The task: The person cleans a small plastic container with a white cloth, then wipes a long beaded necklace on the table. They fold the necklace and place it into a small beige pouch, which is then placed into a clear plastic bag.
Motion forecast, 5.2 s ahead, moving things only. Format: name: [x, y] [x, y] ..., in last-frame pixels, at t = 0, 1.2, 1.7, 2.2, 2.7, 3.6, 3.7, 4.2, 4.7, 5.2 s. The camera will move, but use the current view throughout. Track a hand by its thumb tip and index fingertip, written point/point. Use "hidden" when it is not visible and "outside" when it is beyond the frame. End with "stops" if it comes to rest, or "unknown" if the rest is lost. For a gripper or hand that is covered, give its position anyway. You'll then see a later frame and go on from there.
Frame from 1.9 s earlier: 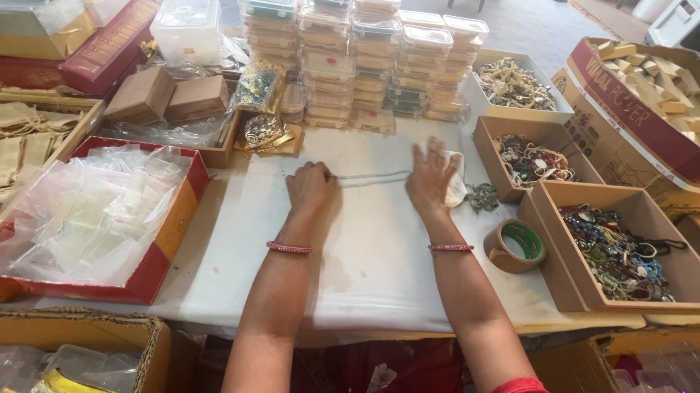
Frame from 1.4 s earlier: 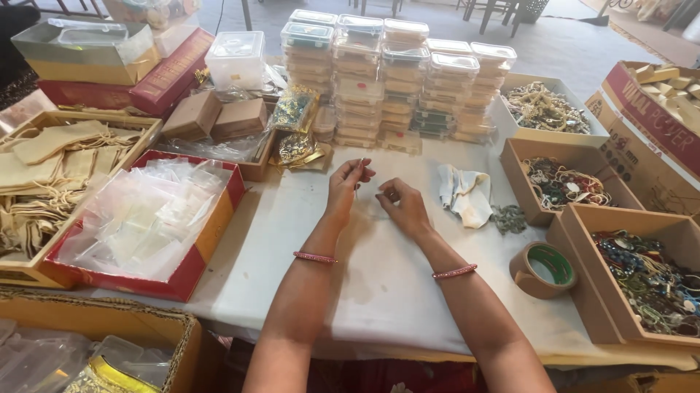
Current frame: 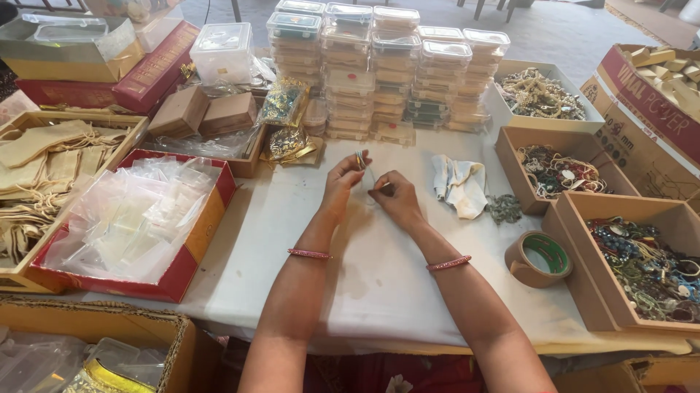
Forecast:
green beaded necklace: [362, 166] [367, 174] [372, 184] [363, 174] [368, 173] [375, 185] stops
left hand: [361, 172]/[367, 154] [365, 185]/[365, 169] [372, 189]/[371, 184] [362, 172]/[366, 173] [367, 178]/[372, 167] [371, 186]/[373, 191] [371, 185]/[374, 191] [370, 182]/[368, 185] [367, 182]/[369, 179] [375, 179]/[373, 176]
right hand: [371, 191]/[379, 188] [371, 194]/[373, 189] [378, 187]/[384, 183] [375, 198]/[378, 186] [372, 195]/[370, 189] [381, 189]/[382, 182] [380, 190]/[376, 174] [377, 189]/[380, 178] [376, 187]/[374, 166] [376, 186]/[374, 167]

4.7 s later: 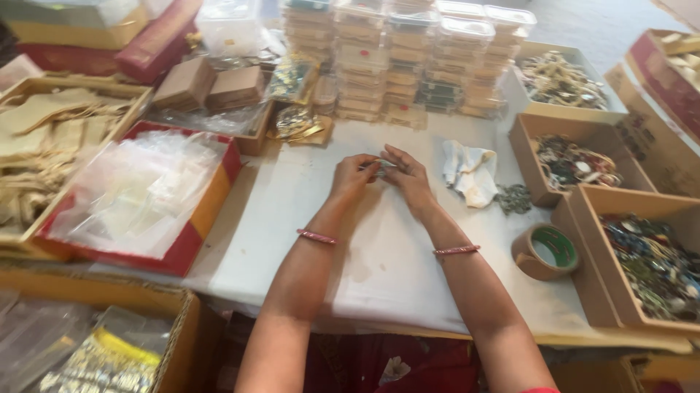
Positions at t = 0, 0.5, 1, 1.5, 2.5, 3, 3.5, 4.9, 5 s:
green beaded necklace: [384, 165] [389, 166] [388, 175] [385, 176] [387, 175] [394, 173] [399, 173] [389, 160] [388, 158]
small clear plastic bag: hidden hidden hidden hidden [238, 92] [392, 158] [395, 161] [381, 150] [384, 155]
left hand: [378, 164]/[380, 161] [387, 161]/[385, 158] [379, 158]/[370, 157] [202, 106]/[195, 98] [208, 67]/[202, 59] [389, 160]/[392, 138] [399, 165]/[394, 161] [375, 167]/[384, 161] [378, 168]/[385, 162]
right hand: [387, 170]/[386, 148] [387, 169]/[386, 149] [390, 175]/[386, 163] [390, 176]/[386, 165] [392, 175]/[388, 165] [397, 175]/[392, 166] [398, 173]/[391, 165] [401, 171]/[393, 157] [399, 166]/[393, 152]

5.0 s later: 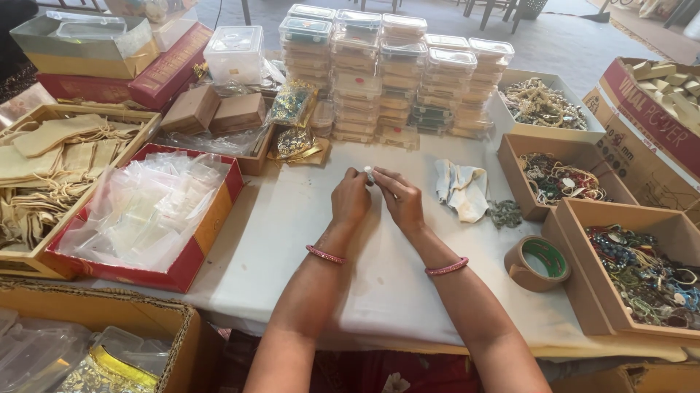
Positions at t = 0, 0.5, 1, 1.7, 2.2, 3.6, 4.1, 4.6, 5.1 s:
white cloth: [463, 190] [463, 190] [463, 190] [463, 190] [463, 190] [463, 190] [463, 190] [466, 180] [375, 187]
green beaded necklace: [370, 176] [366, 181] [371, 184] [376, 187] [372, 194] hidden hidden hidden hidden
small clear plastic bag: [367, 174] [366, 181] [369, 184] [374, 187] [371, 191] [376, 181] [379, 182] [395, 174] [362, 190]
left hand: [362, 185]/[370, 181] [373, 186]/[378, 180] [372, 189]/[376, 179] [365, 184]/[373, 177] [365, 183]/[372, 170] [367, 182]/[377, 170] [364, 175]/[373, 163] [364, 173]/[369, 172] [363, 198]/[356, 171]
right hand: [380, 183]/[374, 170] [376, 189]/[368, 178] [377, 195]/[370, 186] [376, 194]/[373, 184] [375, 201]/[369, 183] [375, 192]/[373, 186] [405, 171]/[407, 161] [434, 188]/[445, 167] [377, 199]/[379, 195]

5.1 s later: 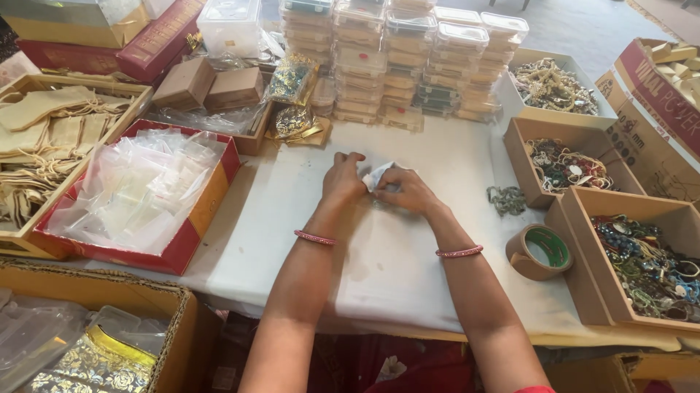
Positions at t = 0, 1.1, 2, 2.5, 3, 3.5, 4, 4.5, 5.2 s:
white cloth: [380, 175] [394, 169] [395, 161] [403, 161] [429, 168] [433, 180] [438, 177] [439, 176] [442, 182]
left hand: [367, 185]/[360, 157] [367, 175]/[360, 166] [361, 169]/[362, 153] [366, 173]/[370, 148] [355, 174]/[354, 140] [275, 113]/[267, 97] [59, 141]/[49, 130] [62, 152]/[56, 150] [20, 77]/[43, 101]
right hand: [382, 187]/[384, 183] [374, 192]/[380, 182] [381, 178]/[375, 165] [393, 175]/[387, 164] [411, 174]/[408, 169] [379, 179]/[375, 164] [380, 181]/[380, 160] stops

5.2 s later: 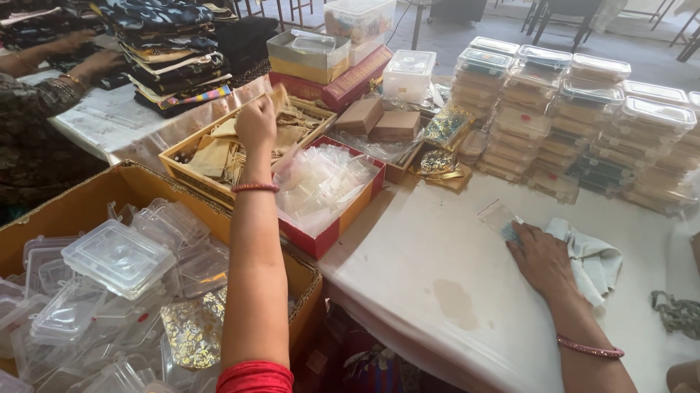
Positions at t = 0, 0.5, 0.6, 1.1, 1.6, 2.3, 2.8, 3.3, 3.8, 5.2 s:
white cloth: [587, 260] [597, 251] [611, 257] stops
green beaded necklace: [510, 231] [510, 231] [510, 231] hidden hidden hidden [526, 220] hidden hidden hidden
small clear plastic bag: [501, 221] [501, 221] [501, 221] [495, 240] [509, 240] [526, 240] [519, 226] [508, 235] [490, 239] hidden
beige drawstring pouch: [276, 104] [444, 97] [479, 161] [471, 181] [463, 183] [486, 197] [483, 194] [487, 192] [493, 191] [518, 208]
left hand: [269, 97]/[273, 114] [464, 125]/[459, 122] [487, 176]/[483, 177] [485, 202]/[486, 198] [491, 209]/[494, 203] [487, 217]/[498, 211] [489, 221]/[502, 212] [491, 226]/[514, 209] [480, 221]/[501, 202] [507, 197]/[500, 167]
right hand: [510, 244]/[517, 222] [544, 231]/[534, 220] [561, 236]/[560, 227] [501, 228]/[512, 222] [525, 229]/[527, 219] [530, 236]/[547, 224] [518, 219]/[531, 208] [514, 219]/[522, 213] [483, 239]/[491, 223] [545, 197]/[550, 193]

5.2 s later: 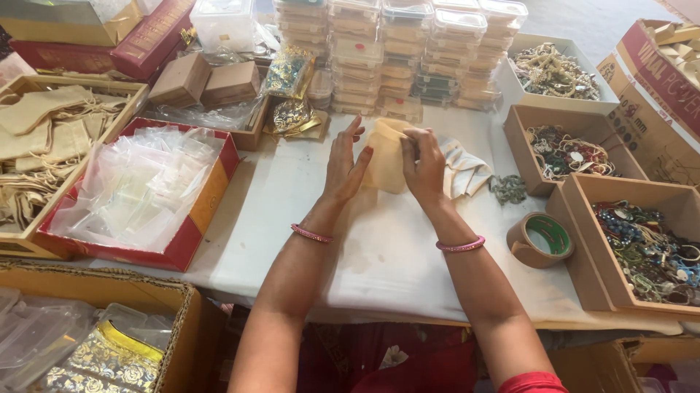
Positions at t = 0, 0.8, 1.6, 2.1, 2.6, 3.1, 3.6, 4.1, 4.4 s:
white cloth: [464, 169] [469, 175] [422, 154] [389, 149] [398, 143] [401, 134] [381, 158] [407, 141] [411, 148]
beige drawstring pouch: [385, 155] [374, 158] [379, 165] [364, 167] [362, 162] [362, 162] [355, 174] [375, 167] [379, 173]
left hand: [373, 147]/[358, 117] [345, 163]/[330, 137] [358, 172]/[358, 156] [356, 178]/[353, 131] [559, 316]/[539, 227] unknown
right hand: [404, 138]/[408, 133] [428, 162]/[444, 137] [413, 165]/[410, 161] [378, 170]/[375, 158] [392, 169]/[390, 154] [390, 163]/[388, 149] [369, 188]/[368, 173] [391, 161]/[394, 154] [392, 166]/[396, 164]

